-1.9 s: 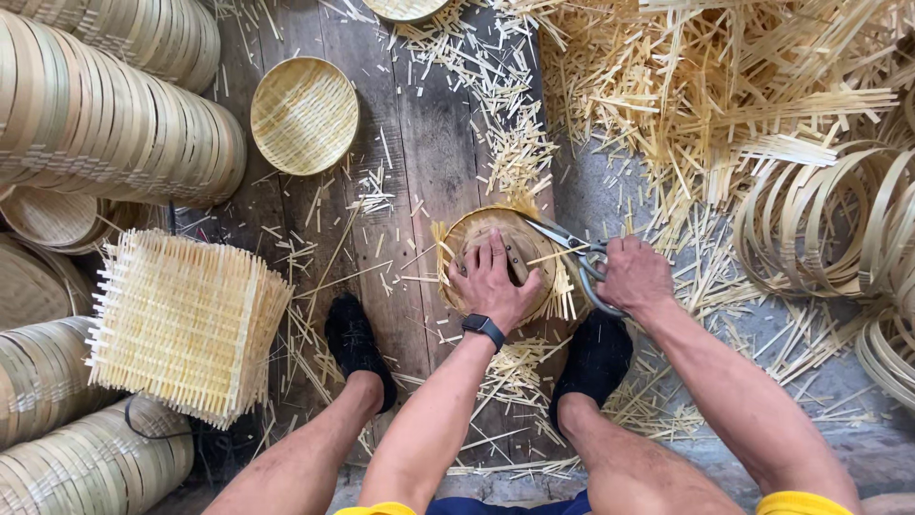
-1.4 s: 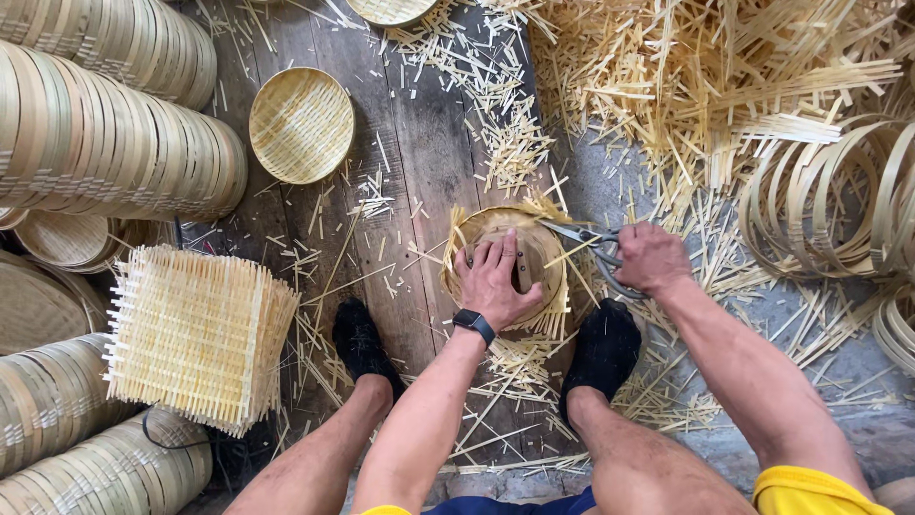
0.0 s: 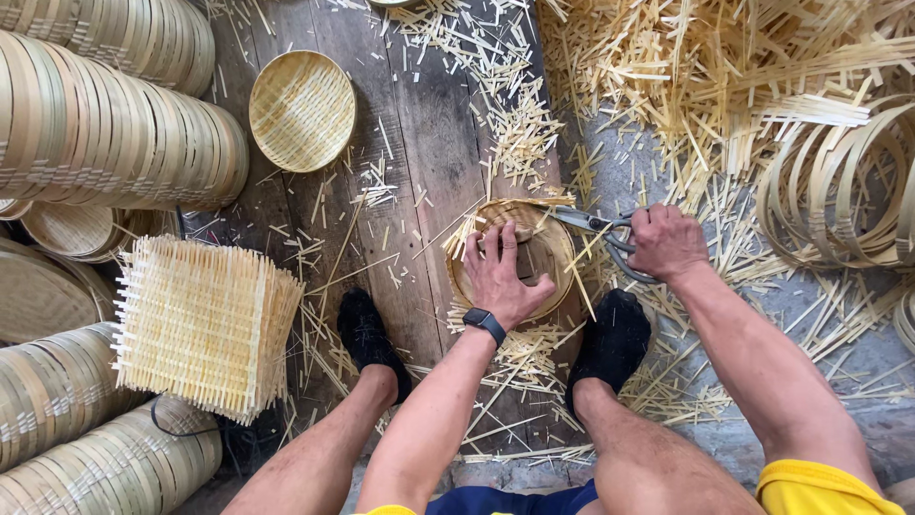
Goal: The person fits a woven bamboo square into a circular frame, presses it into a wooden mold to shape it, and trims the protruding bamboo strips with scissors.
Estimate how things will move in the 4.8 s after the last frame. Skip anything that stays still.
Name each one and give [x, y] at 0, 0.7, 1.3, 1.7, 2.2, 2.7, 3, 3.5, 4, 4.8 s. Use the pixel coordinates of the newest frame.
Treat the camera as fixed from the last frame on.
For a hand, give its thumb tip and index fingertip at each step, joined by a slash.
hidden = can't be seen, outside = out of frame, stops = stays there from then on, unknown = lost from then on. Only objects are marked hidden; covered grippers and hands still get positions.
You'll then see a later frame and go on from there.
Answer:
large metal scissors: [602, 229] [583, 231] [610, 238] [613, 236] [609, 236] [606, 237] [590, 234] [589, 233] [575, 226] [572, 226]
left hand: [542, 280]/[509, 223] [535, 299]/[533, 231] [548, 263]/[502, 226] [547, 286]/[528, 231] [532, 300]/[541, 248] [544, 270]/[486, 219] [543, 273]/[508, 215] [534, 292]/[532, 228] [521, 305]/[545, 250] [523, 288]/[548, 272]
right hand: [631, 232]/[644, 227] [620, 240]/[629, 233] [614, 262]/[651, 231] [629, 246]/[647, 239] [634, 237]/[645, 223] [616, 231]/[637, 226] [595, 231]/[623, 220] [615, 242]/[635, 224] [613, 253]/[621, 225] [617, 251]/[630, 241]

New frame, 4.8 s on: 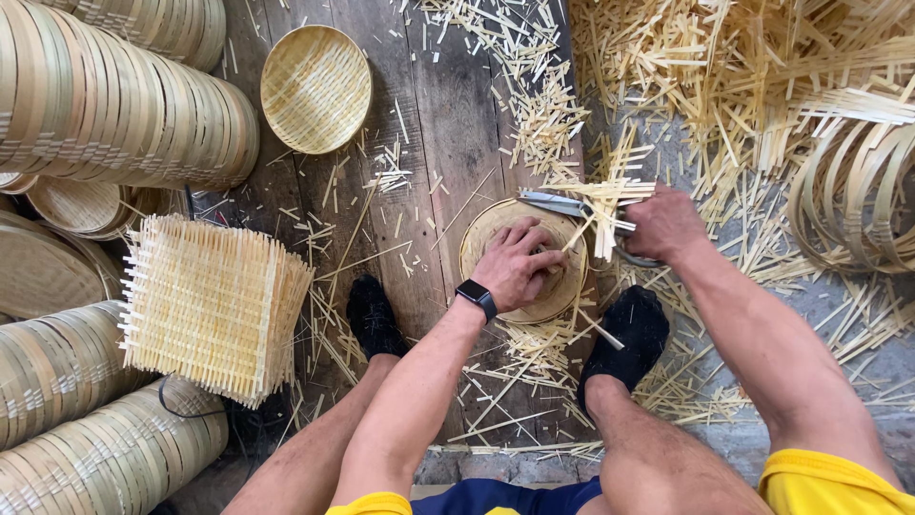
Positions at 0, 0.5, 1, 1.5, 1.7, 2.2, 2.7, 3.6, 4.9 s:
large metal scissors: [589, 215] [720, 245] [711, 212] stops
round wooden mold with handle: [525, 260] [508, 245] [518, 251] [527, 268] [527, 273] [533, 271] [529, 271] [528, 254] [544, 240]
round woven bamboo tray: [523, 262] [507, 246] [520, 248] [532, 262] [531, 268] [536, 268] [533, 270] [529, 252] [521, 230]
thin bamboo strip: hidden [607, 196] [607, 196] [573, 216] [651, 125] [622, 139] [622, 139] [622, 139] hidden
left hand: [537, 277]/[563, 261] [512, 227]/[497, 208] [501, 203]/[478, 180] [535, 222]/[522, 200] [531, 223]/[518, 205] [534, 206]/[527, 203] [474, 247]/[469, 249] [499, 292]/[504, 290] [499, 259]/[491, 227]
right hand: [634, 241]/[648, 232] [703, 265]/[724, 275] [709, 243]/[726, 243] [599, 206]/[590, 190] [659, 146]/[661, 155] [585, 245]/[587, 244] [591, 268]/[596, 265] [577, 272]/[577, 280] [529, 297]/[583, 200]

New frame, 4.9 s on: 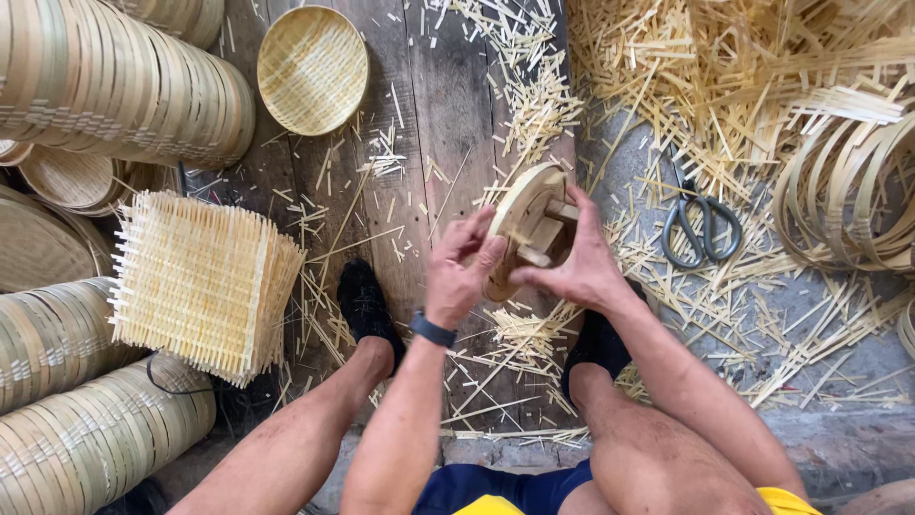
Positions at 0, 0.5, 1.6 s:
round wooden mold with handle: [536, 225] [549, 219] [627, 245]
round woven bamboo tray: [515, 215] [530, 204] [471, 241]
left hand: [492, 242]/[485, 211] [495, 217]/[495, 196] [425, 206]/[429, 211]
right hand: [519, 280]/[576, 186] [530, 253]/[587, 197] [645, 265]/[669, 227]

